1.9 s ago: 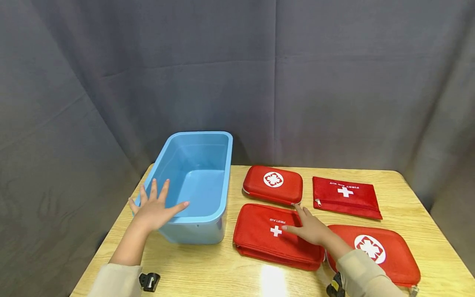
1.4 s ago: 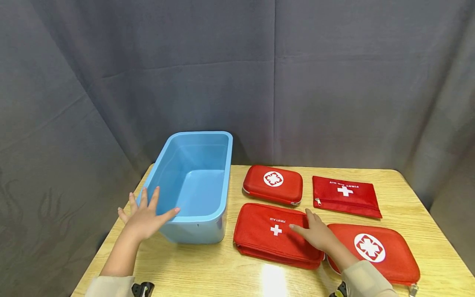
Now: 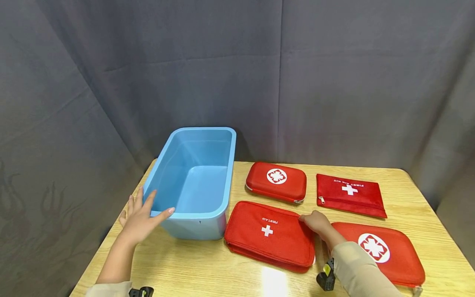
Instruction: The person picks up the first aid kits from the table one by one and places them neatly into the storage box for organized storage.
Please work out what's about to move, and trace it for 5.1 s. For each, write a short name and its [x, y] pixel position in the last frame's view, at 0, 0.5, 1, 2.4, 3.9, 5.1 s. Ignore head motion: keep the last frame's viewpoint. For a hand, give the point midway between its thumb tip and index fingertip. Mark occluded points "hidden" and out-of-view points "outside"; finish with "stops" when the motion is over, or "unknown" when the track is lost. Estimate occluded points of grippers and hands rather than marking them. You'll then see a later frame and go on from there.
large soft red first aid bag with white cross: [269, 234] [269, 236] [269, 238] [276, 227] [275, 183] [249, 172]
right hand: [302, 215] [302, 219] [300, 223] [311, 224] [307, 199] [281, 187]

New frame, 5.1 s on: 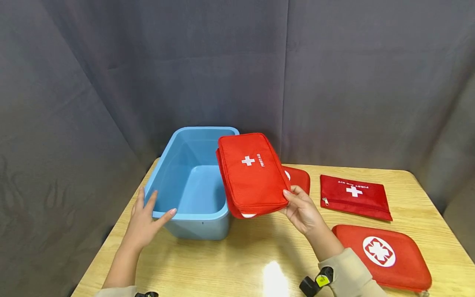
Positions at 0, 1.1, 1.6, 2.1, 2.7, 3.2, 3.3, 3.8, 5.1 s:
large soft red first aid bag with white cross: [252, 173] [227, 169] [220, 168] [213, 167] [208, 168] [205, 167] [204, 167] [203, 173] [195, 178]
right hand: [284, 188] [258, 182] [247, 176] [239, 175] [230, 173] [226, 172] [224, 171] [220, 174] [210, 175]

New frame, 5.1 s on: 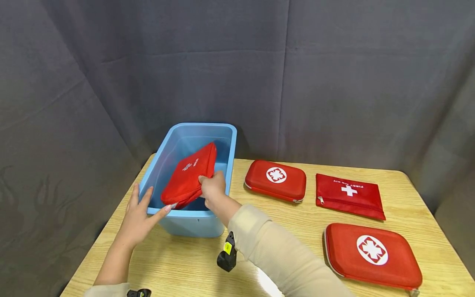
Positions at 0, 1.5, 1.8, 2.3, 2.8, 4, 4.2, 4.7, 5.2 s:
large soft red first aid bag with white cross: [191, 175] [192, 182] [196, 186] [198, 189] stops
right hand: [206, 172] [200, 185] [200, 186] [203, 173] [204, 171] [228, 166] [231, 166] [239, 169] [246, 174]

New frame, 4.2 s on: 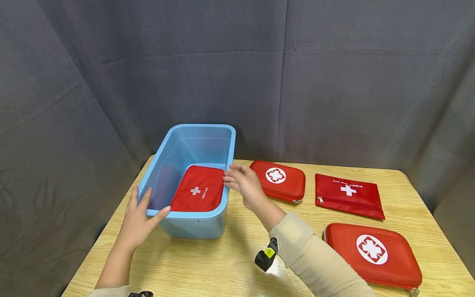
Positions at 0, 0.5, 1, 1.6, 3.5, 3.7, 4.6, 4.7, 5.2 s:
right hand: [230, 167] [238, 170] [246, 175] [258, 178] [282, 193] [285, 195] [303, 204] [306, 205] [315, 208]

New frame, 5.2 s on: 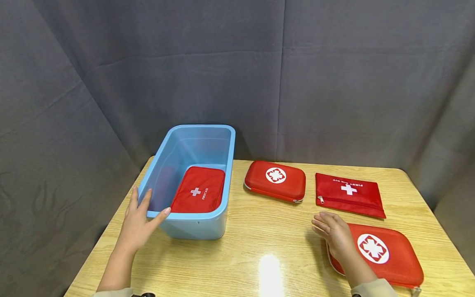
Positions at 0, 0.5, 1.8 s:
right hand: [316, 207] [333, 211] [386, 236]

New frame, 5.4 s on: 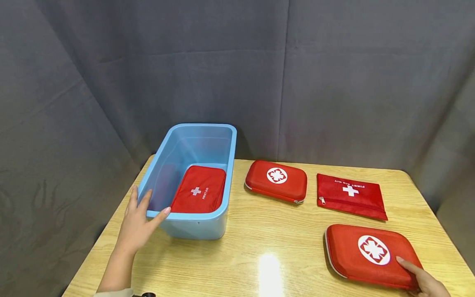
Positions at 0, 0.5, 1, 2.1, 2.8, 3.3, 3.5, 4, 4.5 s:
large hard red first aid case with round emblem: hidden hidden [373, 246] hidden [335, 215] [325, 204] [319, 199] [306, 191] [297, 185]

